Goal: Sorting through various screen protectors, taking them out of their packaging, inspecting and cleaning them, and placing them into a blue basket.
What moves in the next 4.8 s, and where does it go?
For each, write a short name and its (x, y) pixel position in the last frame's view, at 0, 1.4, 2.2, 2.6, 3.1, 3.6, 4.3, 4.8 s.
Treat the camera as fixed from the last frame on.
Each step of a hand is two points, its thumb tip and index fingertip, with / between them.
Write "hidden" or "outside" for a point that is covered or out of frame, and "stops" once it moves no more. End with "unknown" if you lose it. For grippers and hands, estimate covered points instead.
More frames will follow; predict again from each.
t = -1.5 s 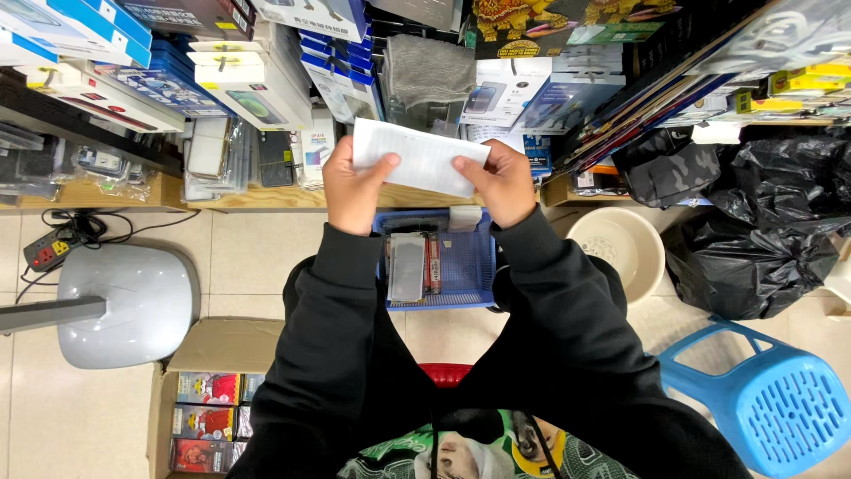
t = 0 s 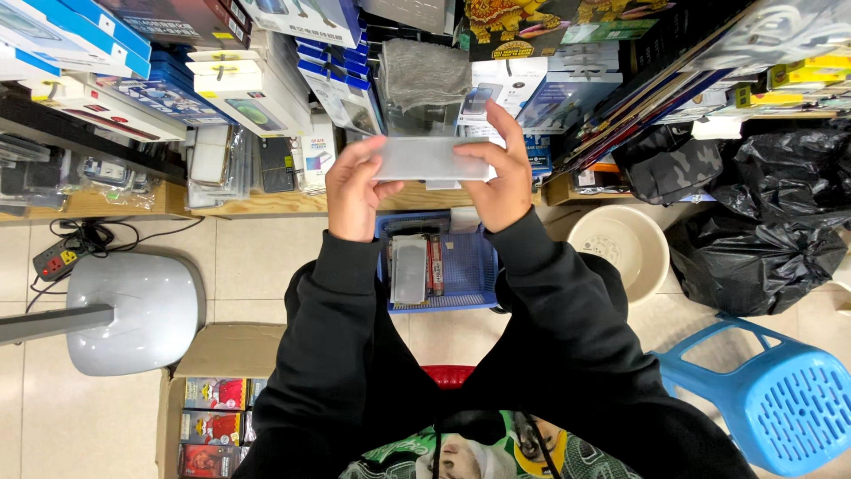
white paper sleeve: (408, 269) (408, 269) (408, 269) (408, 269) (413, 259) (414, 171) (420, 180) (424, 192)
left hand: (375, 158)/(376, 136) (365, 156)/(359, 142) (369, 151)/(371, 148) (373, 148)/(376, 145) (381, 146)/(384, 141) (409, 163)/(425, 152) (372, 155)/(458, 161) (386, 165)/(457, 175)
right hand: (457, 160)/(457, 151) (432, 196)/(428, 182) (432, 225)/(437, 219) (408, 279)/(427, 270) (414, 255)/(415, 248) (434, 184)/(437, 180) (432, 212)/(429, 224) (443, 234)/(437, 223)

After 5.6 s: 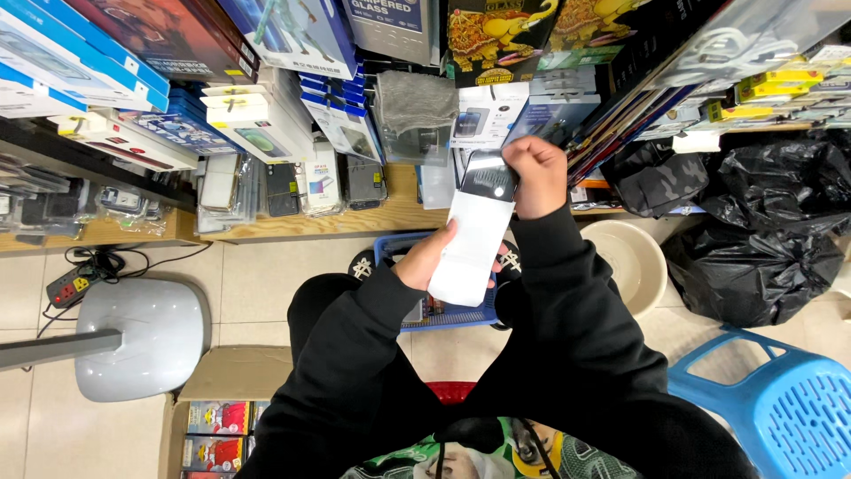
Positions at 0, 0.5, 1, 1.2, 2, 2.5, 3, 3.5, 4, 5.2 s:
white paper sleeve: (471, 247) (480, 266) (454, 285) (442, 289) (390, 256) (403, 266) (398, 224) (362, 204) (406, 225) (382, 175)
tempered glass protector with cartoon print: (488, 180) (531, 167) (463, 219) (449, 232) (387, 195) (408, 210) (425, 222) (393, 203) (430, 225) (415, 214)
left hand: (457, 218)/(497, 232) (472, 254)/(504, 254) (434, 208)/(492, 219) (421, 200)/(477, 215) (349, 169)/(407, 160) (367, 175)/(422, 173) (398, 199)/(430, 192) (361, 179)/(407, 163) (392, 193)/(431, 193) (380, 197)/(418, 179)
right hand: (503, 150)/(504, 156) (598, 114)/(545, 101) (495, 158)/(453, 150) (459, 176)/(428, 168) (402, 278)/(374, 234) (418, 259)/(386, 213) (433, 249)/(409, 188) (395, 283)/(366, 243) (433, 227)/(411, 173) (434, 209)/(437, 149)

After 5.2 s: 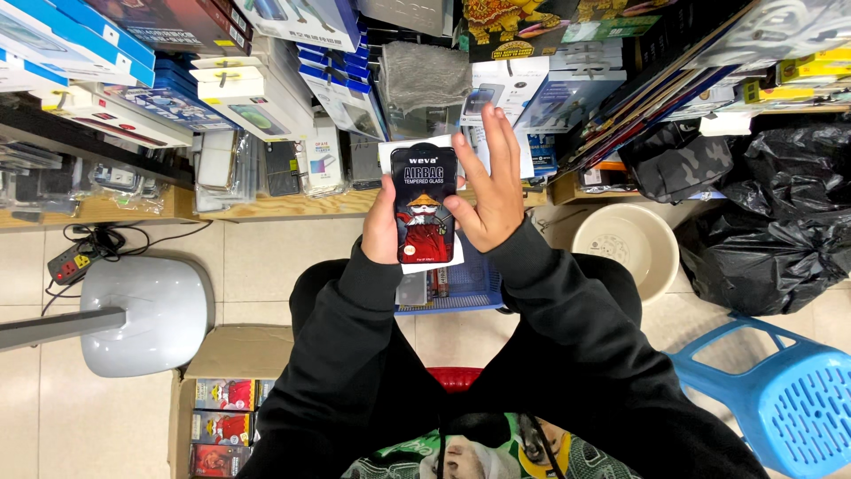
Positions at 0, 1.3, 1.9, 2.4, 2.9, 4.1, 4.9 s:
white paper sleeve: (391, 166) (399, 222) (412, 238) (404, 235) (385, 200) (431, 186) (419, 205)
tempered glass protector with cartoon print: (424, 204) (366, 172) (397, 178) (378, 176) (404, 182) (448, 192) (491, 195)
left hand: (388, 185)/(429, 165) (331, 149)/(367, 119) (345, 149)/(397, 128) (323, 149)/(368, 119) (366, 156)/(374, 120) (470, 230)/(430, 147) (395, 172)/(451, 169)
right hand: (446, 201)/(451, 135) (430, 289)/(401, 227) (423, 301)/(391, 249) (450, 279)/(422, 223) (427, 298)/(399, 248) (449, 215)/(449, 152) (547, 149)/(477, 125)

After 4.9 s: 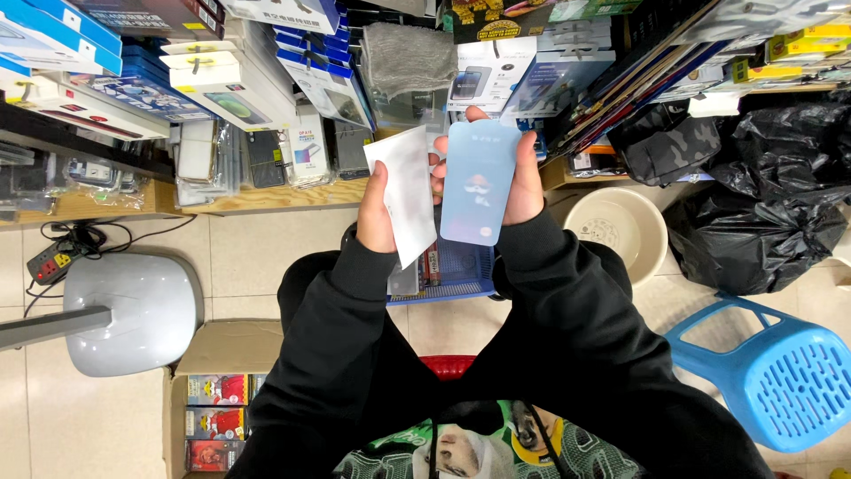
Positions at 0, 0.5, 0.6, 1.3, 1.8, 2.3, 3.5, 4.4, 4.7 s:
white paper sleeve: (406, 194) (405, 194) (405, 194) (417, 172) (373, 173) (362, 170) (383, 157) (399, 164) (384, 158)
tempered glass protector with cartoon print: (479, 182) (474, 182) (470, 183) (434, 174) (414, 199) (408, 200) (415, 193) (421, 201) (419, 193)
gray cleaning cloth: (410, 57) (410, 57) (410, 57) (410, 57) (410, 57) (415, 69) (480, 153) (447, 169) (480, 162)
left hand: (379, 162)/(437, 156) (375, 158)/(440, 149) (377, 161)/(436, 145) (419, 178)/(433, 144) (377, 178)/(437, 165) (373, 182)/(435, 163) (377, 167)/(435, 163) (390, 179)/(422, 167) (383, 169)/(438, 163)
right hand: (535, 134)/(464, 111) (525, 132)/(457, 113) (519, 133)/(454, 114) (440, 173)/(456, 120) (459, 84)/(457, 87) (461, 76)/(465, 81) (487, 145)/(487, 139) (465, 168)/(436, 154) (493, 154)/(478, 132)

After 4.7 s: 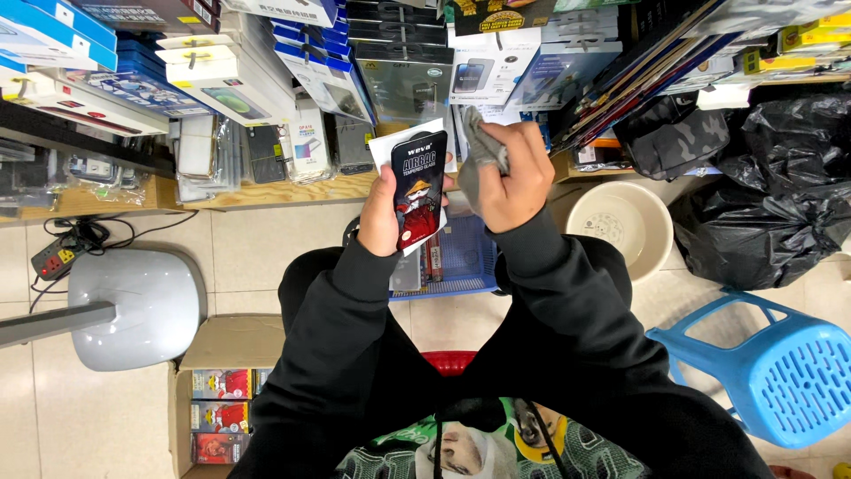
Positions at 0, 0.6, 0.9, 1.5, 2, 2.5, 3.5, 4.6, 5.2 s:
white paper sleeve: (383, 153) (387, 153) (347, 133) (368, 140) (400, 133) (333, 108) (304, 112) (336, 131) (406, 141)
tempered glass protector with cartoon print: (419, 189) (419, 225) (388, 155) (409, 178) (392, 163) (373, 147) (356, 159) (384, 179) (434, 204)
gray cleaning cloth: (481, 157) (446, 165) (421, 195) (461, 151) (439, 147) (413, 191) (432, 106) (404, 56) (407, 56)
left hand: (382, 165)/(438, 158) (391, 168)/(428, 150) (349, 158)/(400, 132) (372, 156)/(415, 129) (406, 156)/(445, 140) (334, 137)/(388, 107) (308, 136)/(363, 106) (340, 152)/(395, 128) (402, 163)/(450, 161)
right hand: (495, 149)/(479, 126) (420, 186)/(411, 164) (400, 229)/(377, 207) (490, 133)/(483, 119) (423, 184)/(408, 147) (397, 236)/(372, 209) (454, 93)/(447, 86) (436, 47)/(463, 48) (478, 132)/(437, 123)

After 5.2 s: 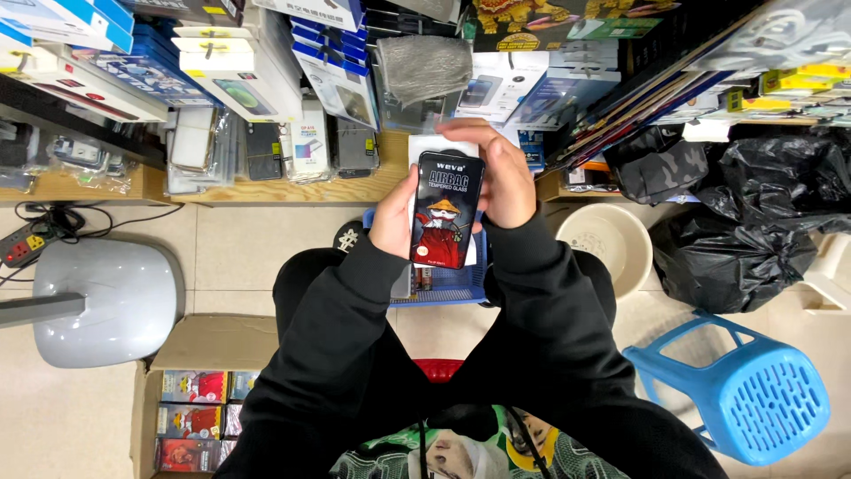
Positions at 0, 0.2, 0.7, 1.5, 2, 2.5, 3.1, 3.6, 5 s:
white paper sleeve: (423, 146) (422, 225) (440, 195) (457, 225) (468, 232) (447, 204) (432, 192) (429, 147) (417, 143)
tempered glass protector with cartoon print: (445, 209) (454, 221) (507, 184) (560, 135) (504, 137) (450, 146) hidden hidden hidden
left hand: (417, 168)/(463, 169) (429, 183)/(471, 176) (432, 164)/(446, 168) (463, 214)/(452, 218) (468, 206)/(473, 211) (448, 179)/(444, 185) (428, 157)/(423, 154) (415, 150)/(389, 135) (383, 139)/(347, 95)
right hand: (495, 143)/(454, 132) (493, 187)/(446, 161) (573, 167)/(488, 122) (636, 102)/(572, 67) (561, 101)/(515, 65) (485, 157)/(438, 136) (443, 161)/(444, 119) (450, 143)/(465, 133) (432, 185)/(462, 109)

